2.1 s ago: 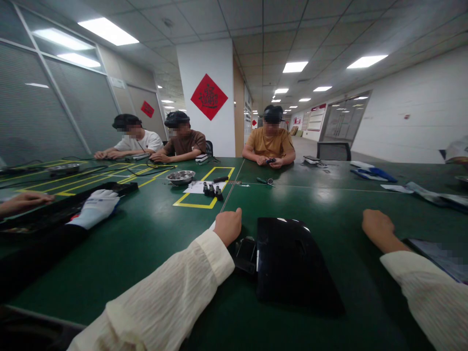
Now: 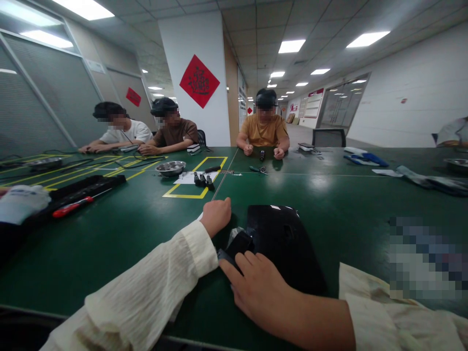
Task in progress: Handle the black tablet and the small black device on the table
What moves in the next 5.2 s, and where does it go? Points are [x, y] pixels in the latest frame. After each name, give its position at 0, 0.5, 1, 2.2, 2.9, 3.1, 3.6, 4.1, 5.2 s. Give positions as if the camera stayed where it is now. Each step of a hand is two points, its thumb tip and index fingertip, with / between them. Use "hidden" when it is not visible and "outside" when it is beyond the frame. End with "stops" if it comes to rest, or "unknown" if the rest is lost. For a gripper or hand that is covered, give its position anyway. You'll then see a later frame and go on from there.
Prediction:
small black device: [238, 248] [238, 241] [238, 229] [283, 210] [290, 216] [291, 217] [282, 217] stops
left hand: [230, 206]/[227, 208] [230, 206]/[227, 208] [229, 206]/[227, 208] [230, 206]/[227, 208] [230, 206]/[227, 208] [230, 207]/[227, 208] [230, 206]/[227, 208] [230, 207]/[226, 208] [265, 242]/[265, 240]
right hand: [235, 287]/[221, 264] [236, 277]/[222, 248] [248, 252]/[242, 242] [280, 200]/[277, 195] [282, 208]/[286, 201] [281, 212]/[289, 201] [303, 201]/[301, 200] [298, 212]/[295, 212] [271, 236]/[268, 234]

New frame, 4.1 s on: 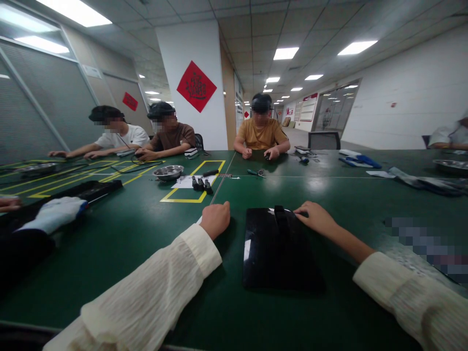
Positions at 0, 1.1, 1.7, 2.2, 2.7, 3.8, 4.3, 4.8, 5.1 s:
black glossy tablet-like panel: [280, 250] [280, 250] [280, 250] [280, 250] [281, 238] [273, 229] stops
small black device: [282, 224] [282, 224] [282, 224] [280, 221] [295, 217] hidden hidden hidden hidden
left hand: [229, 210]/[225, 212] [264, 245]/[264, 243] [262, 244]/[258, 248] [257, 221]/[256, 224] [236, 204]/[241, 214] [254, 213]/[251, 229] [255, 216]/[252, 231] [255, 217]/[254, 229] [253, 220]/[254, 224]
right hand: [296, 214]/[293, 214] [271, 239]/[268, 237] [266, 243]/[267, 238] [275, 223]/[270, 204] [296, 212]/[287, 204] [286, 222]/[273, 209] [286, 227]/[280, 212] stops

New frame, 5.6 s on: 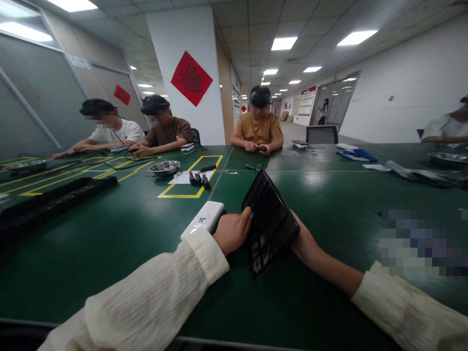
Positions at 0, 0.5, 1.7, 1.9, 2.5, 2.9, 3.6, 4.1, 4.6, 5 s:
left hand: [251, 218]/[249, 216] [250, 219]/[251, 222] [253, 220]/[252, 220] [253, 220]/[252, 220] [255, 221]/[252, 223] [257, 220]/[252, 229] [254, 217]/[253, 227] [253, 216]/[253, 221] stops

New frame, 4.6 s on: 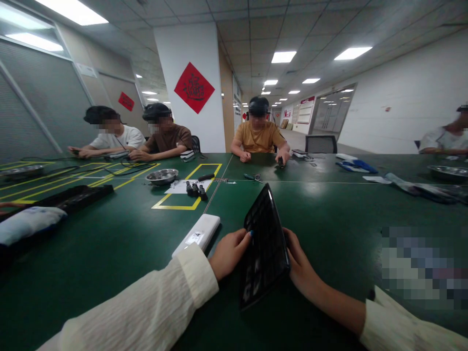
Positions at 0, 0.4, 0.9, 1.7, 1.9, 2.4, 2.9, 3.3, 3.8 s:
left hand: [251, 232]/[250, 244] [251, 237]/[249, 241] [253, 234]/[250, 242] [250, 234]/[250, 248] [249, 235]/[250, 243] [247, 243]/[247, 240] stops

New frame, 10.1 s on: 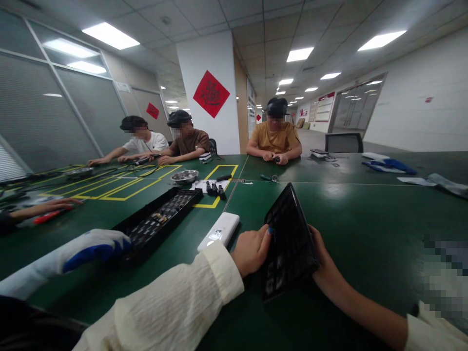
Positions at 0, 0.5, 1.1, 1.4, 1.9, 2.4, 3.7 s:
black glossy tablet-like panel: [289, 243] [290, 242] [289, 242] [290, 242] [288, 245] [286, 244] [279, 242]
left hand: [271, 233]/[270, 239] [272, 236]/[270, 234] [273, 233]/[269, 240] [272, 237]/[270, 235] [273, 233]/[272, 244] [272, 236]/[270, 236] [278, 240]/[282, 244]
right hand: [300, 245]/[302, 227] [300, 244]/[299, 230] [299, 246]/[298, 231] [300, 247]/[298, 231] [300, 246]/[299, 231] [299, 247]/[300, 229] [297, 231]/[308, 211]

